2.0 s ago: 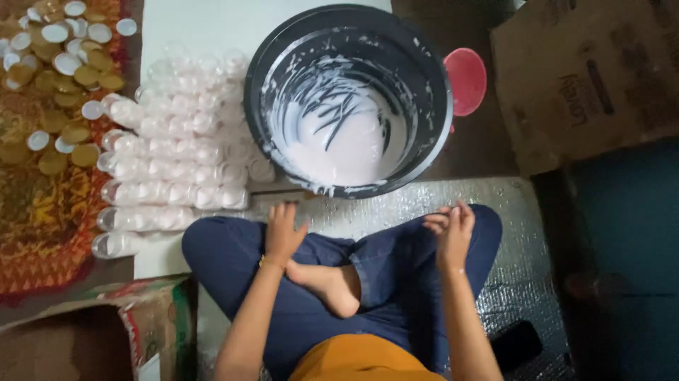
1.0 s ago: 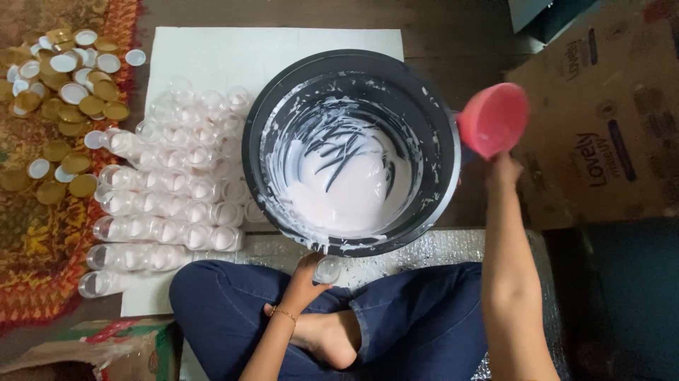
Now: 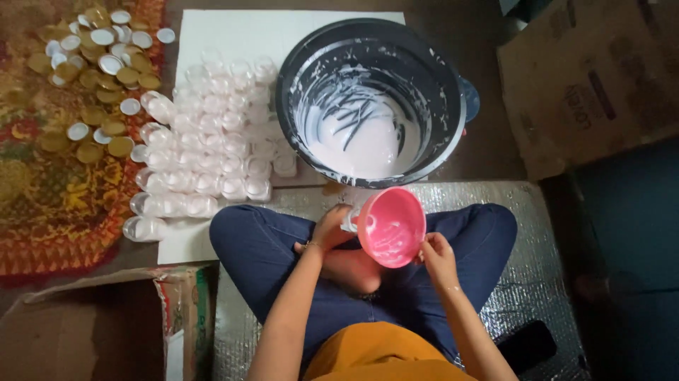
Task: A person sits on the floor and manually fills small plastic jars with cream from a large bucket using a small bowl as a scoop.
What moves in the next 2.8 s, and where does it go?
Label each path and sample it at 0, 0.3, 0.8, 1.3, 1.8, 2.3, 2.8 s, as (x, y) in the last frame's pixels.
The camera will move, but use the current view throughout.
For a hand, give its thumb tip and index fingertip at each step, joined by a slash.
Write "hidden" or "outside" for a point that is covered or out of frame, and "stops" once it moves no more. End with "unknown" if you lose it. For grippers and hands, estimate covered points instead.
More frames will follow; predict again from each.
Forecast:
pink funnel: (392, 226) (379, 224) (375, 225) (372, 224) (376, 229) (369, 221) (373, 217)
left hand: (361, 235)/(354, 209) (351, 223)/(349, 206) (345, 205)/(334, 206) (339, 200)/(359, 207) (346, 213)/(370, 221) (368, 255)/(361, 220) (351, 221)/(346, 219)
right hand: (421, 244)/(419, 240) (411, 239)/(408, 240) (402, 242)/(401, 251) (393, 242)/(388, 255) (398, 243)/(396, 255) (391, 239)/(387, 243) (412, 231)/(407, 243)

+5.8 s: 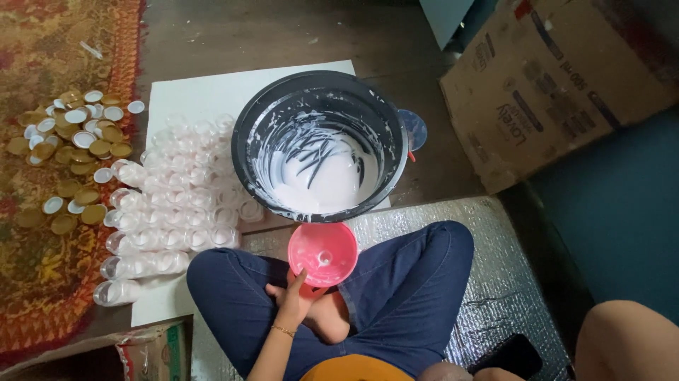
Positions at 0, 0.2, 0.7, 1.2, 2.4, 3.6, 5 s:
pink funnel: (323, 253) (322, 253) (323, 252) (323, 255) (323, 261) (340, 270) (340, 270)
small pink scoop: (411, 157) (411, 157) (411, 157) (411, 157) (411, 157) (409, 92) (298, 157)
plastic drink cup with straw: (445, 373) (444, 374) (454, 360) (536, 333) hidden hidden hidden
left hand: (305, 273)/(306, 261) (305, 274)/(305, 261) (306, 272)/(304, 259) (304, 275)/(301, 262) (309, 284)/(300, 266) (258, 242)/(259, 235) (254, 243)/(277, 231)
right hand: outside/(334, 378) (392, 288)/(381, 265) unknown

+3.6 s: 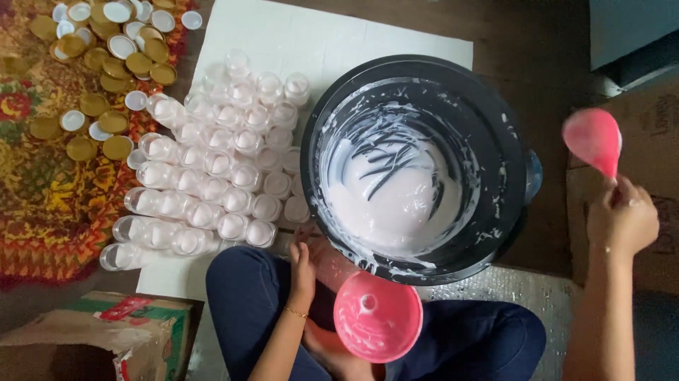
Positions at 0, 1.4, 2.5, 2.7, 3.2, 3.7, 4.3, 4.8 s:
small pink scoop: (595, 143) (379, 147) (445, 177) (411, 217) (435, 131) (442, 148) (433, 149) (409, 168)
left hand: (303, 244)/(303, 228) (294, 231)/(322, 221) (295, 234)/(322, 224) stops
right hand: (610, 178)/(614, 182) (409, 170)/(404, 169) (476, 184)/(475, 180) (442, 215)/(445, 218) (440, 145)/(453, 142) (467, 182)/(469, 168) (460, 188)/(457, 169) (440, 196)/(443, 191)

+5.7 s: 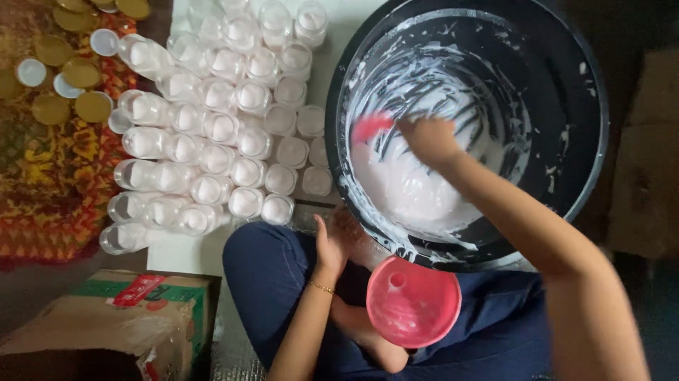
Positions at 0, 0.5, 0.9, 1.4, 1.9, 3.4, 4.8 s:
pink funnel: (413, 302) (413, 302) (413, 302) (413, 302) (413, 302) (394, 291) (396, 304)
small pink scoop: (371, 127) (488, 144) (429, 200) (390, 194) (419, 239) (406, 329) (403, 323)
left hand: (313, 217)/(342, 206) (309, 216)/(339, 205) (307, 215)/(337, 206) (309, 214)/(338, 203) (331, 273)/(330, 237) (373, 318)/(359, 306) (377, 335)/(356, 317)
right hand: (406, 131)/(413, 135) (519, 151)/(521, 151) (453, 199)/(455, 197) (424, 208)/(419, 202) (456, 257)/(452, 247) (425, 377)/(426, 348) (428, 368)/(425, 335)

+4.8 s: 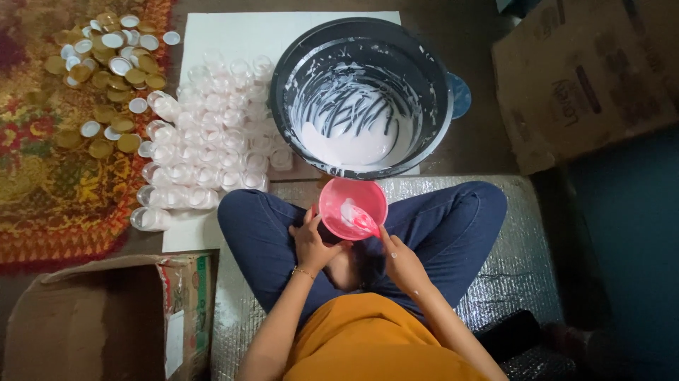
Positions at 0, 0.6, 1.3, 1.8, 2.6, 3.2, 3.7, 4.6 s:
small pink scoop: (362, 221) (364, 205) (361, 206) (356, 211) (358, 215) (371, 206) (357, 226) (354, 205)
left hand: (349, 243)/(321, 217) (347, 238)/(330, 215) (350, 233)/(328, 214) stops
right hand: (394, 256)/(379, 224) (388, 237)/(383, 214) (390, 233)/(380, 211) (383, 238)/(372, 218) (389, 241)/(378, 225) (395, 246)/(385, 228) (389, 246)/(378, 236) (384, 227)/(373, 217)

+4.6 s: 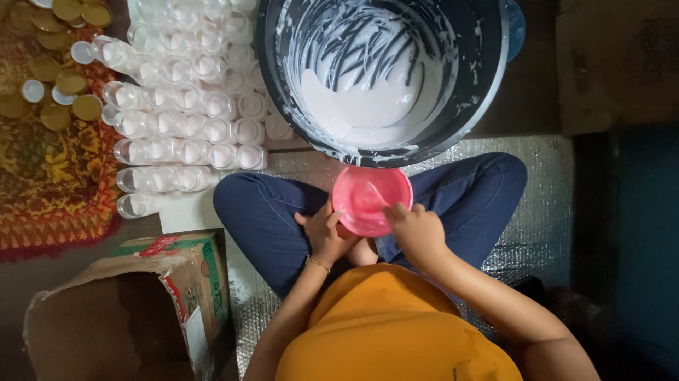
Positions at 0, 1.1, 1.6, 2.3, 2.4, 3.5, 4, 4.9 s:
small pink scoop: (370, 198) (376, 211) (383, 224) (373, 212) (381, 198) (380, 187) (371, 193) (374, 203)
right hand: (405, 225)/(393, 214) (411, 234)/(400, 230) (425, 239)/(413, 233) (408, 234)/(401, 220) (409, 228)/(400, 208) (412, 220)/(393, 204) (405, 223)/(390, 209) (408, 240)/(395, 214)

